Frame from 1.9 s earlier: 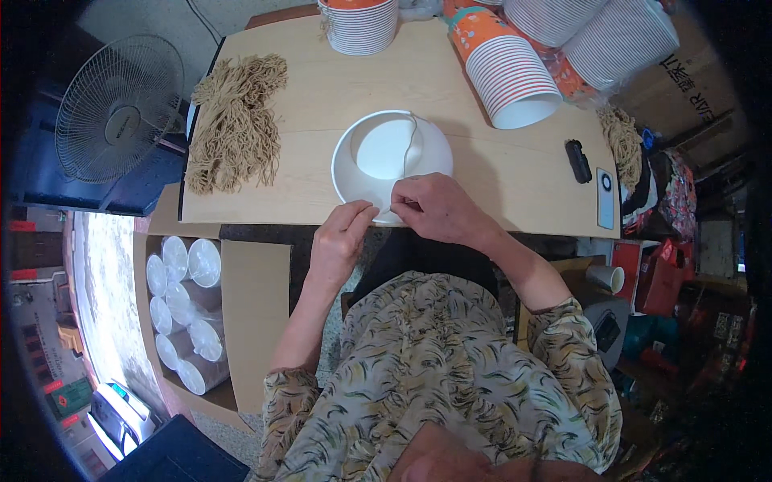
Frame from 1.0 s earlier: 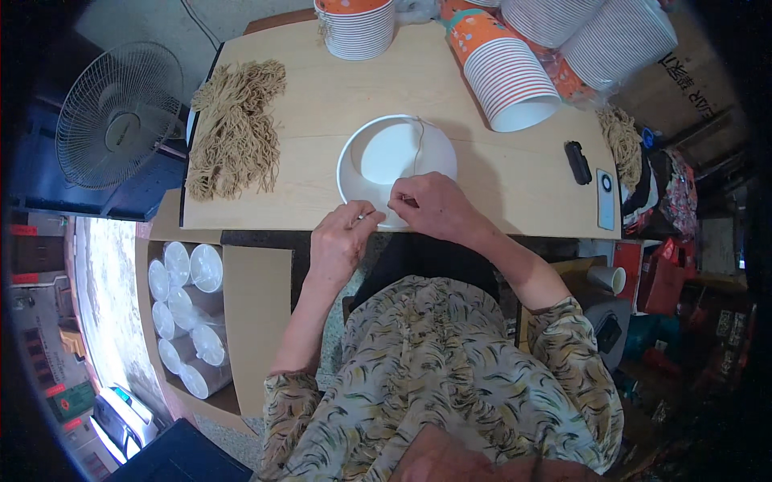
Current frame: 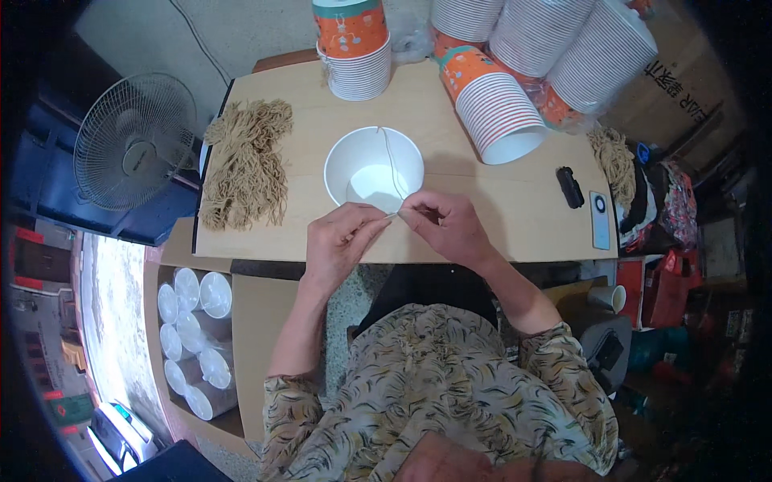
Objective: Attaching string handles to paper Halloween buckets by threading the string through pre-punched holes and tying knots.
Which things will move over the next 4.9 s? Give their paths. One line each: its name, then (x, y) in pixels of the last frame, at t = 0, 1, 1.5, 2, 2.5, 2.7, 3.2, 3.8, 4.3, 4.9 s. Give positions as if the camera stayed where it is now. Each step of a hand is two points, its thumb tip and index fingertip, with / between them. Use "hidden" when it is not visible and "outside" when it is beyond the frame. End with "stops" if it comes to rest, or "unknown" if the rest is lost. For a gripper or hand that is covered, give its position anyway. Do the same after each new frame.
orange Halloween paper bucket with white inside: (374, 172) (370, 185) (387, 203) (390, 206) (392, 207) (394, 206) (379, 188) (369, 185) (373, 181) (380, 170)
tan string handle: (393, 169) (386, 174) (392, 197) (400, 201) (400, 202) (401, 201) (397, 183) (389, 181) (398, 181) (401, 163)
left hand: (385, 223)/(382, 214) (363, 240)/(367, 229) (377, 261)/(382, 248) (380, 263)/(385, 250) (380, 264)/(385, 253) (381, 262)/(387, 251) (383, 245)/(392, 236) (381, 231)/(387, 219) (380, 230)/(384, 218) (367, 217)/(376, 205)
right hand: (406, 214)/(406, 213) (401, 214)/(403, 215) (400, 240)/(405, 243) (402, 243)/(406, 246) (400, 243)/(407, 243) (403, 246)/(407, 246) (412, 228)/(410, 227) (389, 238)/(387, 229) (411, 244)/(413, 242) (410, 215)/(413, 212)

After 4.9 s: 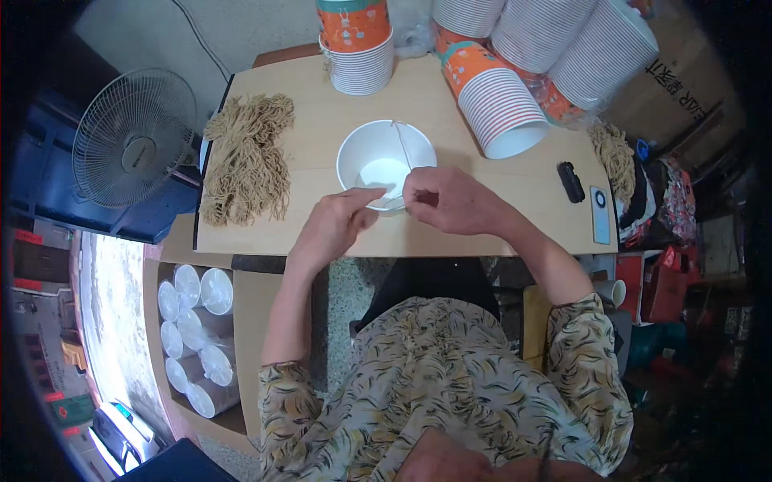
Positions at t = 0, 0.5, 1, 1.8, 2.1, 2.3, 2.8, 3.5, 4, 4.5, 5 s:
orange Halloween paper bucket with white inside: (385, 164) (379, 169) (380, 173) (380, 177) (380, 180) (380, 180) (391, 193) (391, 194) (397, 194) stops
tan string handle: (405, 157) (400, 155) (391, 192) (383, 183) (382, 188) (383, 184) (384, 185) (385, 189) stops
left hand: (372, 211)/(380, 199) (372, 190)/(383, 208) (368, 200)/(378, 208) (360, 184)/(374, 199) (361, 191)/(373, 201) (367, 197)/(376, 198) (374, 197)/(377, 192) (374, 201)/(375, 194) (375, 198)/(377, 191) (379, 193)/(374, 183) (377, 197)/(375, 192)
right hand: (415, 209)/(418, 205) (397, 185)/(406, 186) (401, 187)/(405, 192) (393, 178)/(395, 182) (394, 188)/(396, 185) (391, 183)/(395, 184) (381, 175)/(382, 182) (379, 177)/(383, 185) (378, 173)/(384, 182) (384, 181)/(390, 187) (387, 186)/(390, 189)

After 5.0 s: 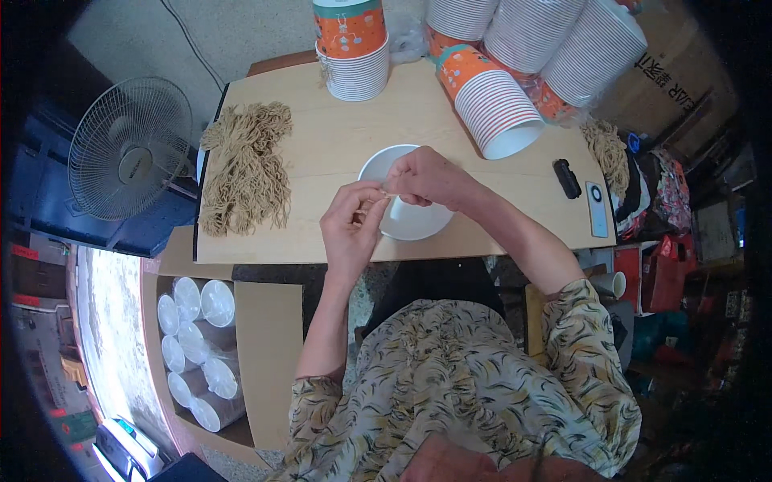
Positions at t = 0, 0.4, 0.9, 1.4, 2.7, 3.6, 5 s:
tan string handle: (392, 195) (391, 198) (392, 202) (393, 203) (398, 203) (401, 205) (402, 216)
left hand: (382, 199)/(380, 195) (378, 201)/(378, 194) (380, 207)/(382, 201) (384, 206)/(384, 201) (390, 211)/(390, 204) (393, 218)/(386, 208) (397, 224)/(393, 218)
right hand: (391, 189)/(394, 192) (401, 205)/(401, 191) (400, 208)/(400, 202) (400, 209)/(403, 205) (398, 200)/(398, 202) (401, 212)/(396, 209) (403, 216)/(400, 217)

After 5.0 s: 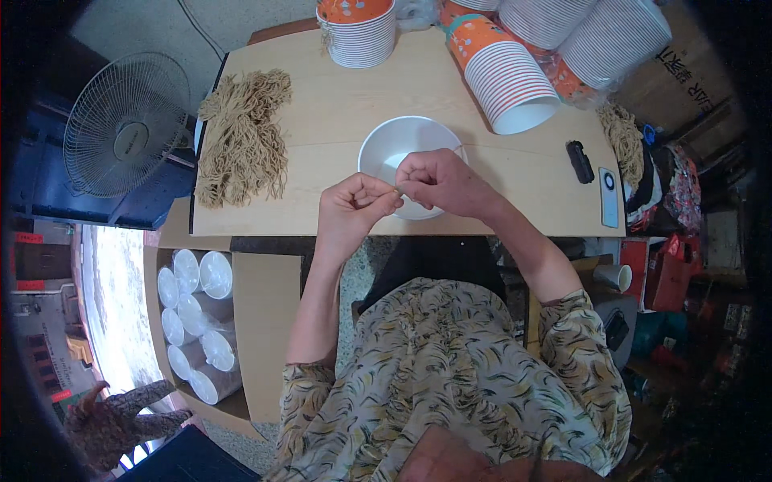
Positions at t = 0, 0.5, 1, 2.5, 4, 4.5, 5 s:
orange Halloween paper bucket with white inside: (410, 165) (413, 169) (413, 170) (413, 171) (428, 165) (407, 136) (390, 60)
tan string handle: (402, 189) (404, 177) (403, 180) (404, 172) (430, 147) (386, 108) hidden
left hand: (396, 197)/(392, 191) (391, 191)/(389, 182) (392, 192)/(390, 185) (388, 186)/(390, 187) (388, 199)/(388, 197) (394, 180)/(395, 172) (325, 107)/(334, 101)
right hand: (403, 189)/(400, 190) (403, 182)/(403, 186) (402, 188)/(393, 185) (405, 176)/(406, 183) (451, 126)/(447, 133) (412, 89)/(408, 82) (437, 120)/(457, 16)

